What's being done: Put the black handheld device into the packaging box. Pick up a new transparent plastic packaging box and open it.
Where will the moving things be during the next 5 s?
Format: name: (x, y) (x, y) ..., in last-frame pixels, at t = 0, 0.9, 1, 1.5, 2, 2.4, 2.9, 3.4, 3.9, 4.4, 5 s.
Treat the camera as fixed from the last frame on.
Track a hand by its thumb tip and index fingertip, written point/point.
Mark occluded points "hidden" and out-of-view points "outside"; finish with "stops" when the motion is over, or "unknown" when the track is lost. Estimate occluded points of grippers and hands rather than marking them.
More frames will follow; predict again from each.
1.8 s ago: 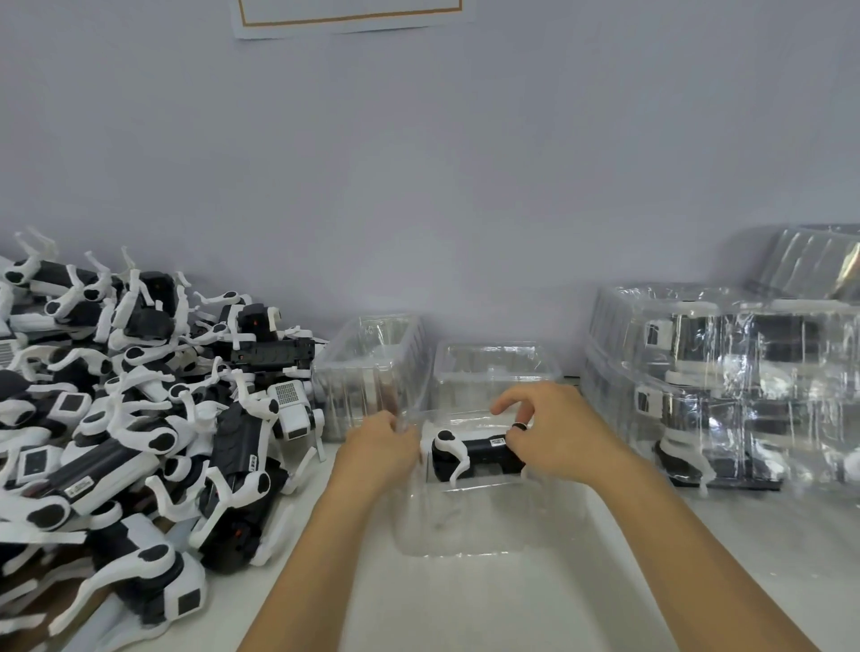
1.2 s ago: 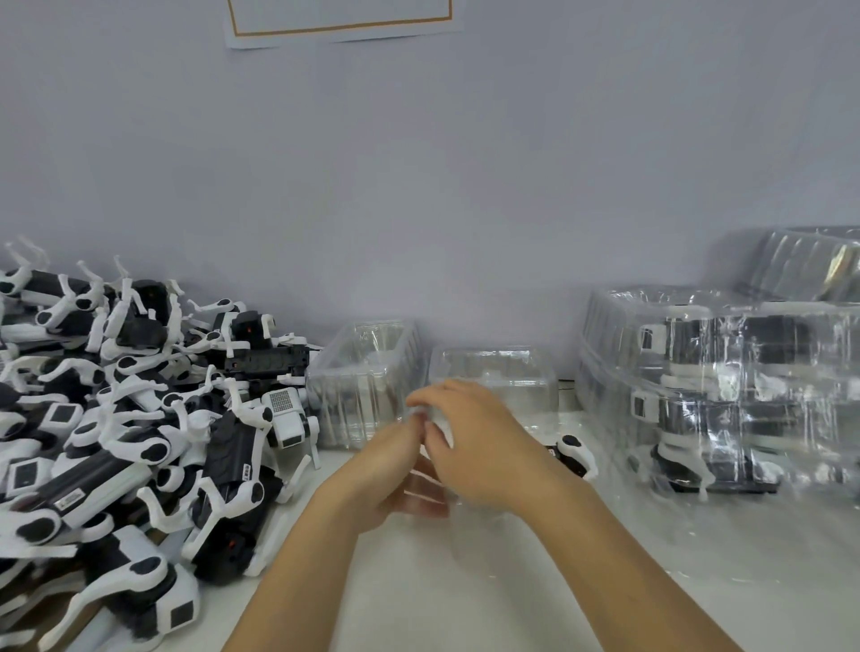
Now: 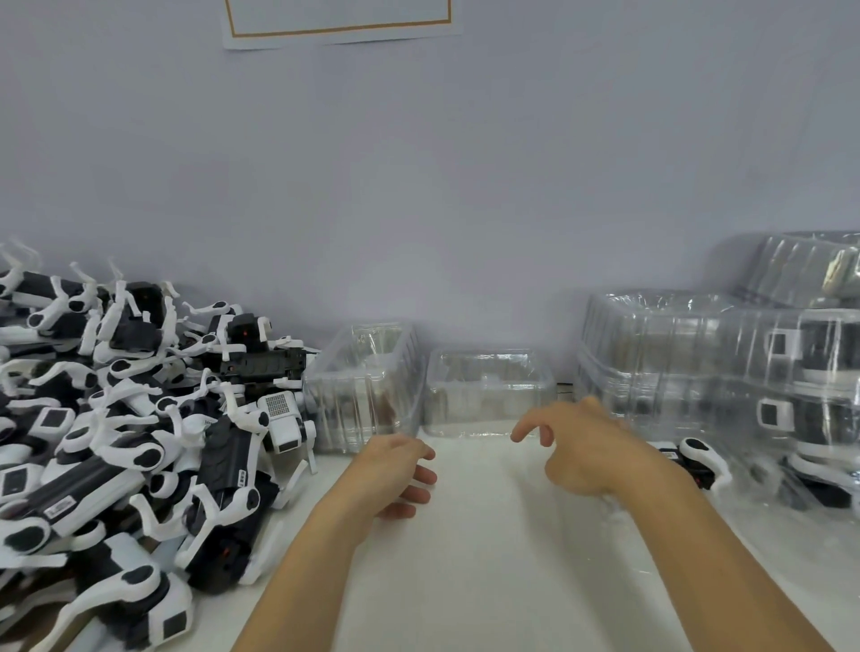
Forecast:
black and white robot dog device: (676, 464) (831, 470) (819, 473) (779, 471) stops
transparent plastic packaging box: (658, 504) (807, 496) (810, 498) (768, 502) stops
nested transparent plastic boxes: (489, 391) (489, 391) (489, 391) (489, 391) (490, 371) (447, 341) (445, 352) (451, 347) (452, 345) (415, 343) (475, 390)
transparent plastic packaging box: hidden hidden hidden hidden hidden hidden hidden hidden hidden (509, 332) (578, 242)
left hand: (420, 447)/(432, 457) (394, 428)/(414, 427) (394, 428)/(416, 427) (403, 426)/(424, 426) (418, 424)/(438, 425) (435, 369)/(441, 365) (432, 383)/(442, 373) (435, 385)/(447, 373) (427, 384)/(439, 376) (375, 377)/(387, 367) (434, 426)/(440, 412)
right hand: (564, 453)/(503, 432) (684, 444)/(633, 429) (669, 436)/(625, 424) (516, 423)/(523, 360) (527, 371)/(535, 394) (467, 361)/(471, 373) (476, 371)/(474, 375) (486, 369)/(480, 372) (487, 369)/(483, 368) (537, 352)/(525, 351) (614, 277)/(600, 270)

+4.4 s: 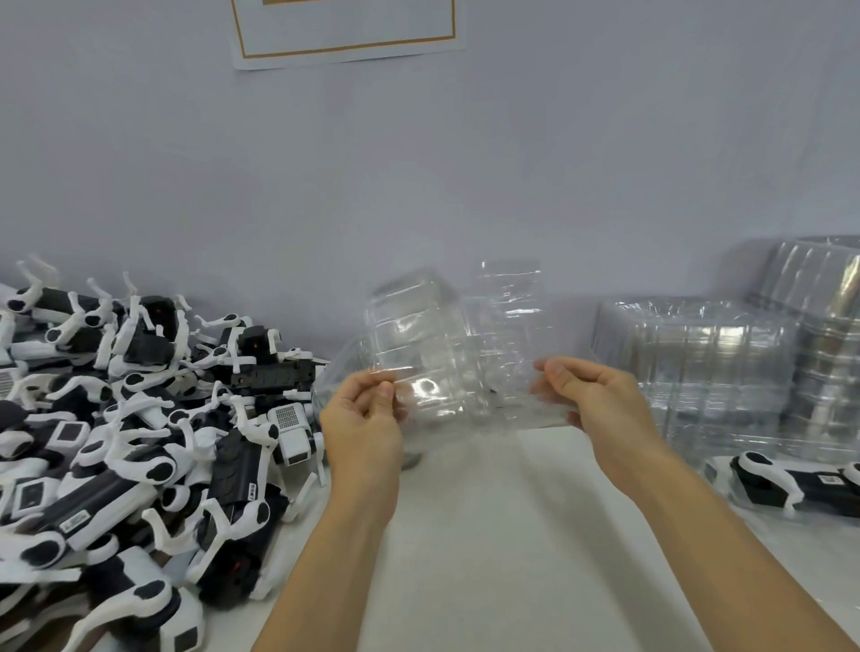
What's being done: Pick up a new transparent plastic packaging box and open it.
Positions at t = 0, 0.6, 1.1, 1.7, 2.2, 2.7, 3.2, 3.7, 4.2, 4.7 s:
nested transparent plastic boxes: (423, 356) (483, 404) (534, 439) (516, 425) stops
transparent plastic packaging box: (517, 343) (586, 253) (545, 284) (511, 299) (456, 323) (442, 329) (431, 332) (490, 361) (468, 521) (479, 525)
left hand: (383, 389)/(395, 379) (443, 438)/(449, 423) (534, 426)/(532, 464) (451, 402)/(472, 383) (444, 372)/(464, 369) (417, 356)/(408, 337) (381, 339)/(358, 341) (429, 345)/(419, 354) (262, 374)/(254, 353) (253, 416)/(255, 392)
right hand: (546, 362)/(533, 362) (622, 287)/(608, 280) (587, 306)/(574, 303) (542, 328)/(538, 330) (504, 351)/(493, 348) (490, 370)/(485, 354) (476, 391)/(461, 358) (542, 335)/(550, 318) (494, 423)/(503, 399) (521, 483)/(540, 483)

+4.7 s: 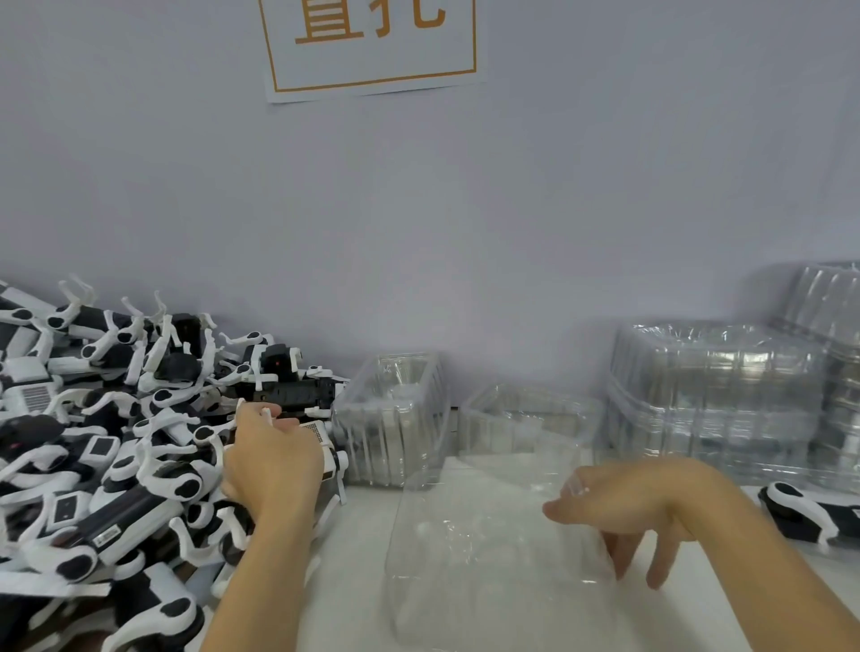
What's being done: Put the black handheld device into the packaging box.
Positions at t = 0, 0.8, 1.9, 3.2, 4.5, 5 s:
black and white robot dog device: (255, 491) (381, 364) (499, 390) (483, 466) (480, 485) (482, 487)
left hand: (277, 434)/(278, 411) (342, 317)/(331, 314) (455, 354)/(472, 336) (424, 476)/(440, 477) (426, 458)/(439, 461) (429, 464)/(438, 463)
right hand: (542, 509)/(560, 510) (397, 431)/(420, 348) (502, 422)/(483, 400) (481, 481)/(475, 475) (478, 504)/(452, 479) (477, 503)/(459, 479)

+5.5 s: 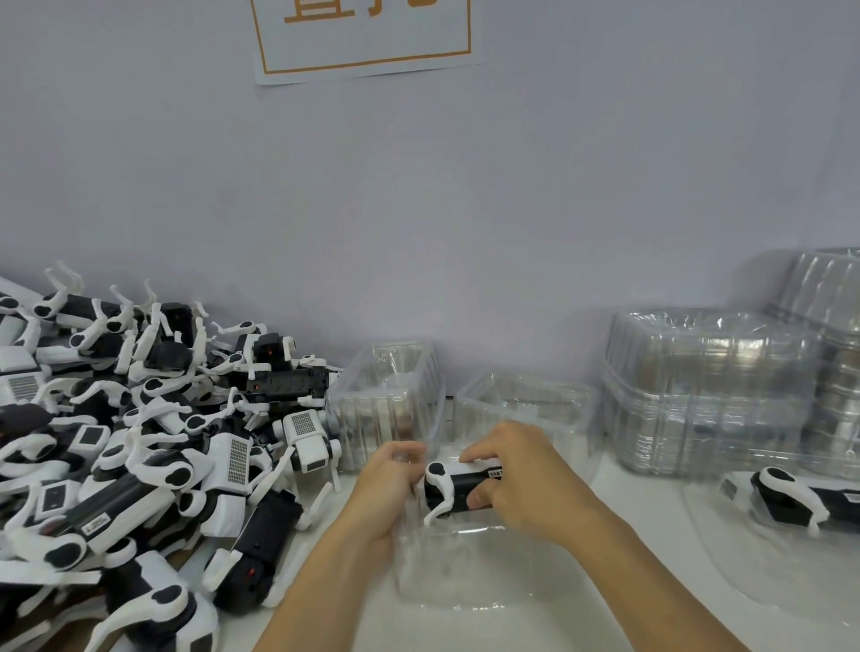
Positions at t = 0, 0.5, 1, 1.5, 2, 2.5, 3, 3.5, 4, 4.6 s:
left hand: (422, 475)/(430, 452) (414, 487)/(427, 455) (415, 487)/(426, 455) (417, 481)/(429, 458) (446, 464)/(431, 456) (445, 461)/(433, 456) (452, 459)/(433, 452) (447, 462)/(432, 453) (449, 462)/(432, 457) (447, 454)/(432, 456)
right hand: (465, 499)/(457, 468) (469, 496)/(457, 466) (436, 469)/(453, 465) (424, 486)/(424, 468) (431, 482)/(433, 462) (510, 465)/(521, 466) (543, 464)/(558, 486) (456, 453)/(450, 449) (462, 465)/(443, 479) (488, 480)/(471, 454)

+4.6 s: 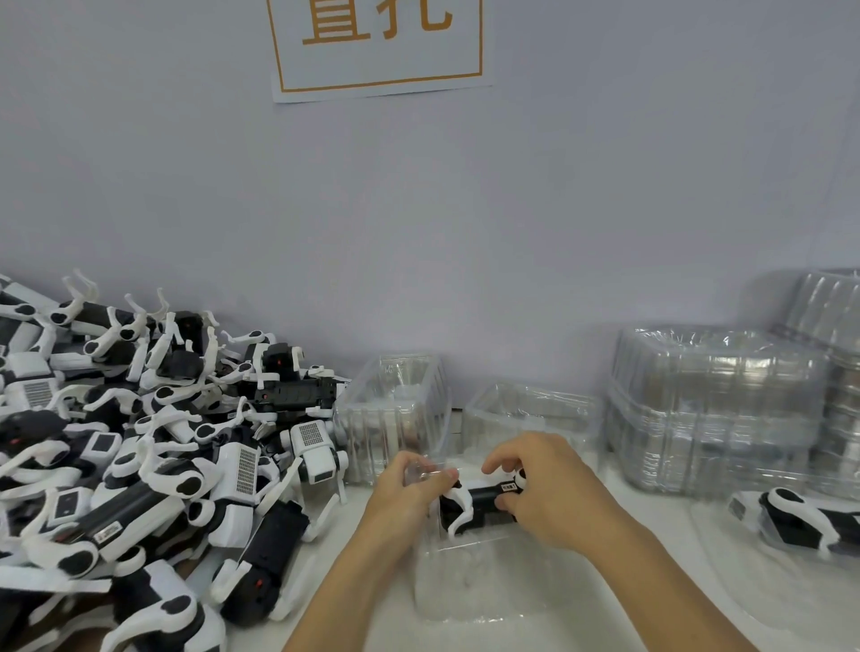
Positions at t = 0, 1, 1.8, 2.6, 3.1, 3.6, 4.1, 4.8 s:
transparent plastic packaging box: (494, 547) (494, 544) (494, 545) (494, 544) (494, 545) (494, 545) (487, 544) (473, 532)
black and white robot dog device: (489, 505) (486, 503) (484, 504) (482, 503) (485, 503) (489, 505) (492, 500) (481, 488)
left hand: (454, 468)/(438, 470) (427, 464)/(436, 475) (427, 468)/(436, 474) (424, 467)/(436, 475) (419, 464)/(436, 471) (415, 462)/(434, 468) (527, 509)/(503, 459) (514, 528)/(497, 462)
right hand: (494, 494)/(478, 468) (521, 496)/(488, 508) (514, 513)/(482, 517) (476, 484)/(452, 493) (496, 488)/(436, 479) (522, 484)/(496, 482) (537, 447)/(498, 455) (550, 401)/(515, 394)

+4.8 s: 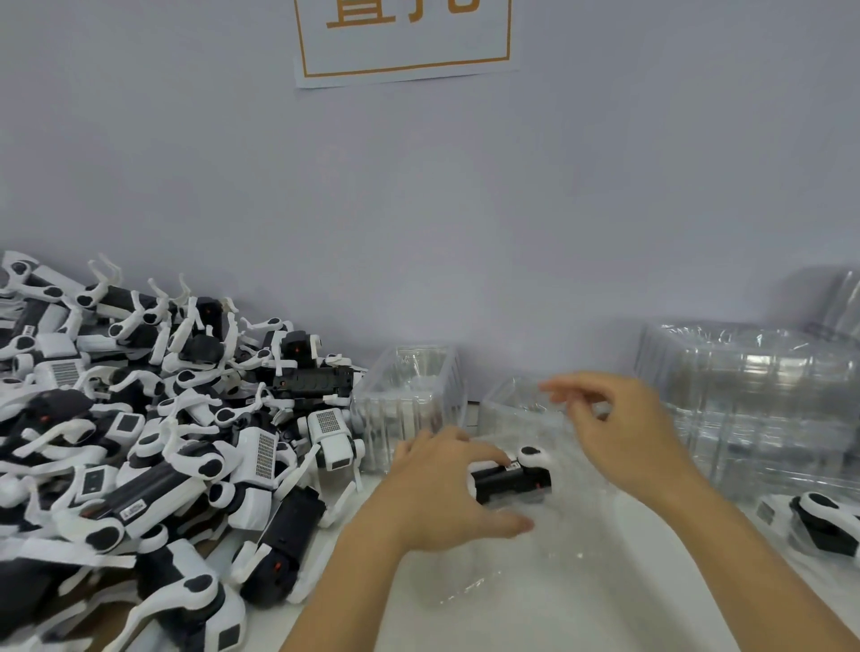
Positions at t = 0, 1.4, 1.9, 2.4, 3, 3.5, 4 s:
transparent plastic packaging box: (490, 524) (420, 373) (423, 373) (482, 397) (482, 396) (430, 375) (430, 377)
black and white robot dog device: (500, 481) (442, 354) (439, 364) (503, 390) (503, 389) (445, 368) (444, 371)
left hand: (534, 522)/(516, 456) (389, 355)/(449, 370) (380, 365)/(443, 377) (436, 384)/(475, 396) (428, 386)/(474, 405) (380, 366)/(451, 377) (387, 375)/(446, 385)
right hand: (572, 396)/(537, 388) (463, 404)/(460, 388) (465, 411)/(453, 406) (523, 352)/(520, 324) (521, 354)/(512, 328) (472, 402)/(467, 387) (466, 419)/(461, 402)

